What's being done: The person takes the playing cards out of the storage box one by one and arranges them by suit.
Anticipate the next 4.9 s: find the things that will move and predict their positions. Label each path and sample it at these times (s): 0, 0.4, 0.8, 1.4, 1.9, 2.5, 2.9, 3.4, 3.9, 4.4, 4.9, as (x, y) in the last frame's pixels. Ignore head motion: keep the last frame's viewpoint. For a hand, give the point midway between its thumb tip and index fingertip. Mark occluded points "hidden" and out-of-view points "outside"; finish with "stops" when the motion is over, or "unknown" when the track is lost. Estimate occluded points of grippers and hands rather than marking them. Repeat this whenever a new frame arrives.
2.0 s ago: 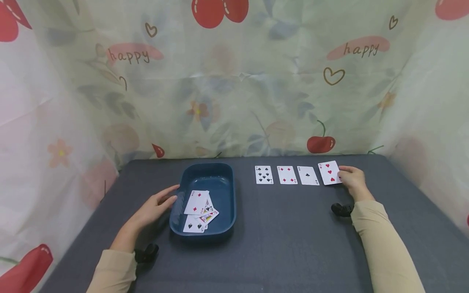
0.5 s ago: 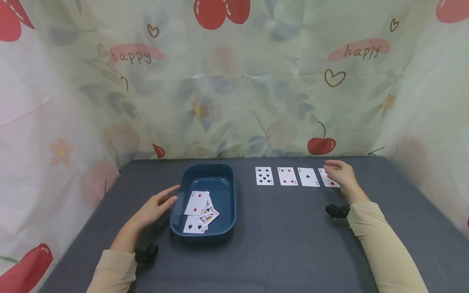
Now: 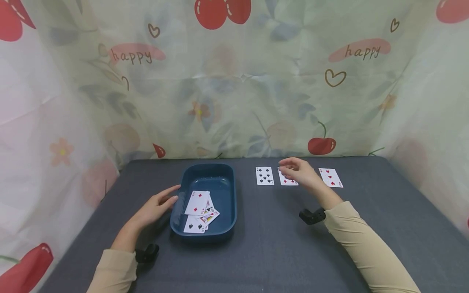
two of diamonds card: (197, 203) (197, 203) (197, 203) (197, 203) (197, 203) (197, 203) (196, 203) (196, 206) (197, 206) (196, 195) (206, 184)
right hand: (278, 166) (244, 169) (222, 170) (204, 172) (196, 175) (198, 188) (200, 194) (201, 194) (201, 196) (200, 187) (211, 175)

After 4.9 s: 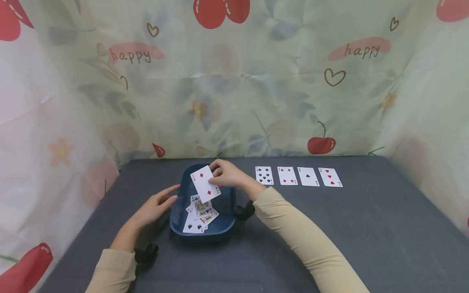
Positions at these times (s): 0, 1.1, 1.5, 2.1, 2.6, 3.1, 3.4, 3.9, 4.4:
two of diamonds card: (205, 184) (272, 187) (290, 193) (293, 197) (293, 199) stops
right hand: (210, 174) (275, 178) (291, 185) (296, 191) (296, 192) (297, 192) (296, 192) (275, 183) (248, 179)

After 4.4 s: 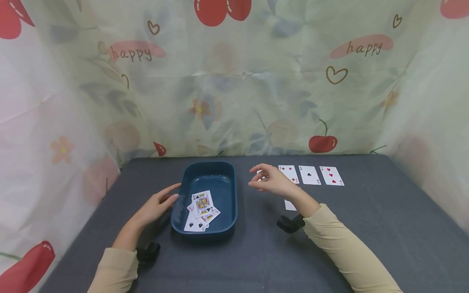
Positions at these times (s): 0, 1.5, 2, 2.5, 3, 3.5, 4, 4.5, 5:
king of clubs card: (203, 203) (203, 203) (203, 203) (203, 205) (202, 206) (201, 206) (201, 190) (217, 184) (234, 185)
right hand: (249, 178) (194, 179) (199, 188) (201, 194) (201, 196) (201, 194) (202, 178) (217, 170) (235, 170)

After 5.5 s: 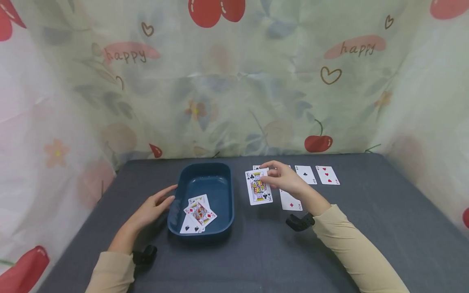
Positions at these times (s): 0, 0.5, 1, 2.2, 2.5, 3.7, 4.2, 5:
king of clubs card: (259, 186) (294, 191) (315, 195) (315, 200) stops
right hand: (259, 173) (293, 177) (313, 181) (316, 187) (313, 185) (238, 181) (209, 181) (190, 185)

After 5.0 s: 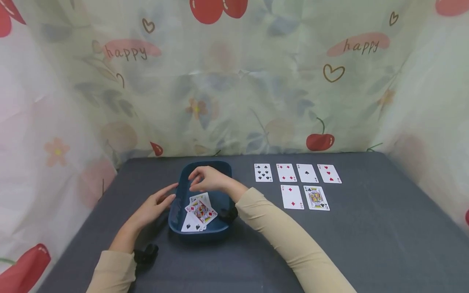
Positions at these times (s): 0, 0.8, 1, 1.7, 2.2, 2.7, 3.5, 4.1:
king of diamonds card: (201, 211) (203, 212) (204, 212) (205, 210) (205, 210) (200, 202) (245, 195) (291, 206)
right hand: (191, 184) (192, 198) (193, 201) (199, 199) (199, 199) (197, 188) (242, 178) (288, 189)

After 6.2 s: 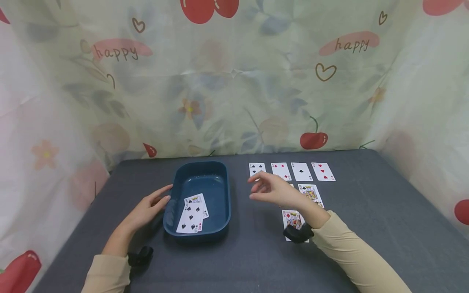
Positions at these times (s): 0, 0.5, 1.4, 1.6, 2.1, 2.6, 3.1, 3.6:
five of spades card: (191, 217) (191, 217) (191, 217) (191, 217) (191, 218) (190, 215) (195, 199) (223, 182)
right hand: (249, 189) (206, 179) (189, 190) (189, 196) (191, 204) (191, 200) (195, 184) (223, 168)

